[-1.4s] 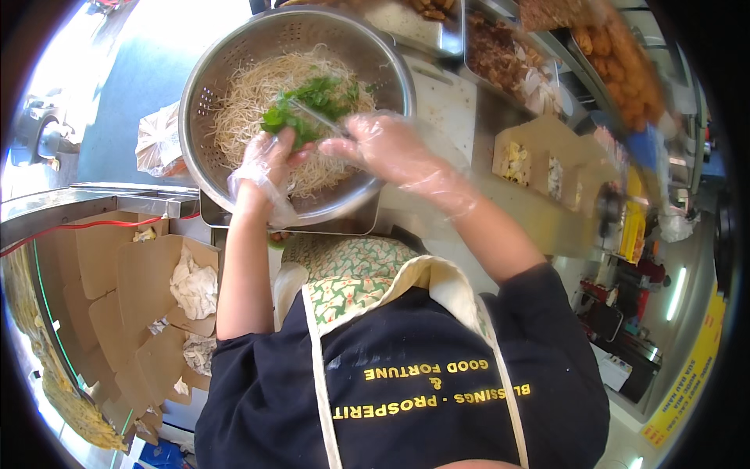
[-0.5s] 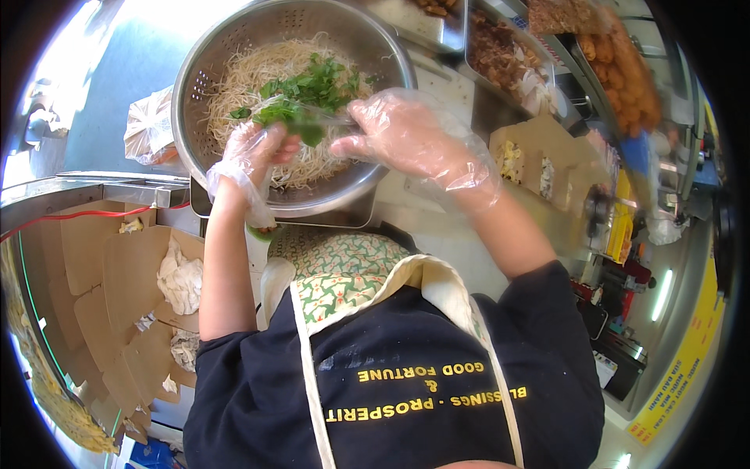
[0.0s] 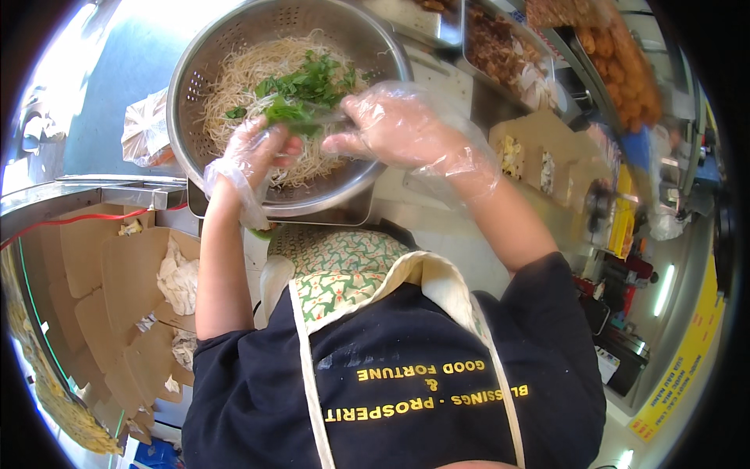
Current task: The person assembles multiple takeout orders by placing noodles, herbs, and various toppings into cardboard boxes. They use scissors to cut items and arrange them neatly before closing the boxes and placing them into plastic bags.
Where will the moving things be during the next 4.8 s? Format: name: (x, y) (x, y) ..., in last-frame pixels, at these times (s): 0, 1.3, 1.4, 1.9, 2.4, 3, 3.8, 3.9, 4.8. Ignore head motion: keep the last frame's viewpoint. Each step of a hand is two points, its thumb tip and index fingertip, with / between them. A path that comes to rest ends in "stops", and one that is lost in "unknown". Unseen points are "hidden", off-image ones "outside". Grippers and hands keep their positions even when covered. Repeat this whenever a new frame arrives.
metal scissors: (330, 118) (331, 102) (324, 106) (358, 119) (376, 140) (348, 148) (282, 126) (278, 111) (555, 216)
bunch of green herbs: (289, 115) (306, 100) stops
handful of bean sprouts and herbs: hidden hidden hidden (265, 96) (259, 91) (252, 77) (233, 49) (250, 52) (525, 152)
left hand: (287, 127)/(290, 129) (282, 139)/(280, 126) (277, 152)/(274, 142) (268, 88)/(274, 73) (263, 99)/(258, 78) (252, 72)/(237, 49) (217, 45)/(221, 34) (216, 65)/(216, 37) (530, 161)/(522, 142)
right hand: (329, 144)/(361, 119) (329, 118)/(353, 98) (331, 130)/(347, 109) (355, 149)/(387, 128) (366, 167)/(396, 149) (371, 125)/(338, 184) (309, 92)/(265, 154) (302, 78)/(256, 131) (563, 213)/(547, 230)

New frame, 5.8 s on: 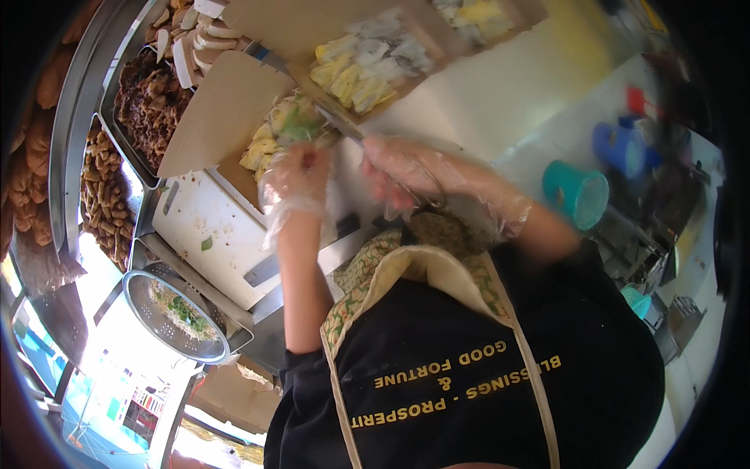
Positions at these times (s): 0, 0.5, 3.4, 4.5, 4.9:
metal scissors: (369, 147) (385, 123) (258, 277) (485, 72) (482, 63)
handful of bean sprouts and herbs: hidden hidden (160, 353) (420, 38) (412, 29)
left hand: (326, 149)/(310, 152) (304, 130)/(297, 124) (156, 361)/(154, 353) (438, 52)/(425, 2) (410, 12)/outside
right hand: (372, 134)/(375, 177) (401, 120)/(394, 156) (266, 294)/(261, 277) (490, 55)/(472, 91) (492, 40)/(470, 80)

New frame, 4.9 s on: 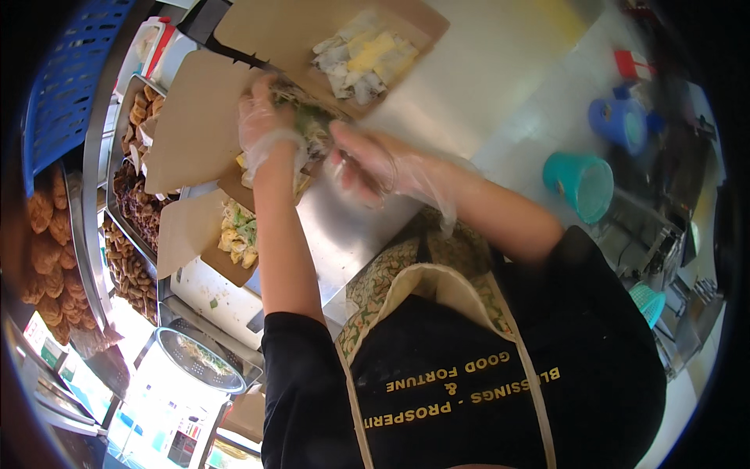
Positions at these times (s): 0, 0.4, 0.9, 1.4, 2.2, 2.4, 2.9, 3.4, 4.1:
metal scissors: (340, 150) (375, 183) (290, 271) (255, 316) (264, 311) (278, 298) (426, 132) (473, 54) (449, 60)
handful of bean sprouts and herbs: hidden hidden (198, 371) (207, 368) (193, 368) (187, 378) (188, 234) (391, 15) (398, 29)
left hand: (284, 108)/(269, 80) (255, 207)/(255, 167) (206, 372)/(190, 368) (209, 371)/(194, 361) (195, 369)/(188, 365) (189, 381)/(185, 376) (185, 273)/(162, 253) (411, 17)/(380, 8) (382, 31)/(369, 27)
right hand: (337, 124)/(340, 168) (356, 170)/(354, 181) (288, 290)/(278, 282) (247, 331)/(248, 323) (253, 329)/(258, 318) (266, 316)/(269, 307) (442, 142)/(410, 151) (503, 47)/(475, 65) (448, 21)/(442, 60)

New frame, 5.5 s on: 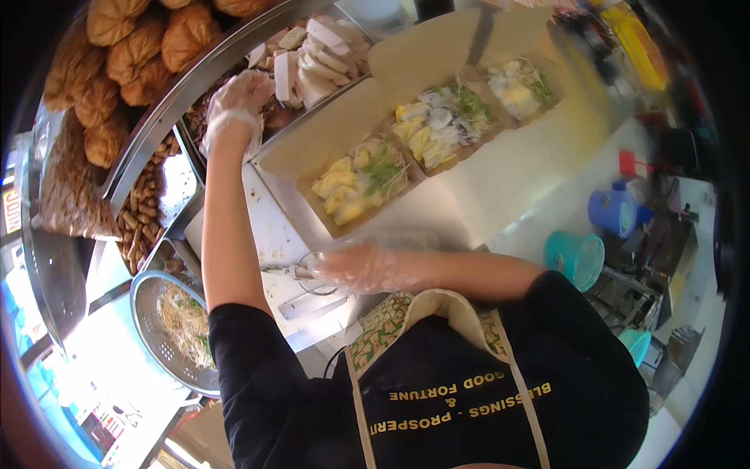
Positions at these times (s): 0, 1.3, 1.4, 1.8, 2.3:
pale pork roll slices: (265, 89) (210, 166) (265, 226) (346, 187) (353, 180)
left hand: (269, 90)/(263, 86) (210, 157)/(222, 160) (244, 216)/(262, 219) (334, 191)/(322, 181) (269, 131)/(262, 121)
right hand: (333, 279)/(318, 270) (399, 213)/(385, 203) (367, 228)/(348, 208) (356, 176)/(354, 167) (384, 180)/(379, 163)

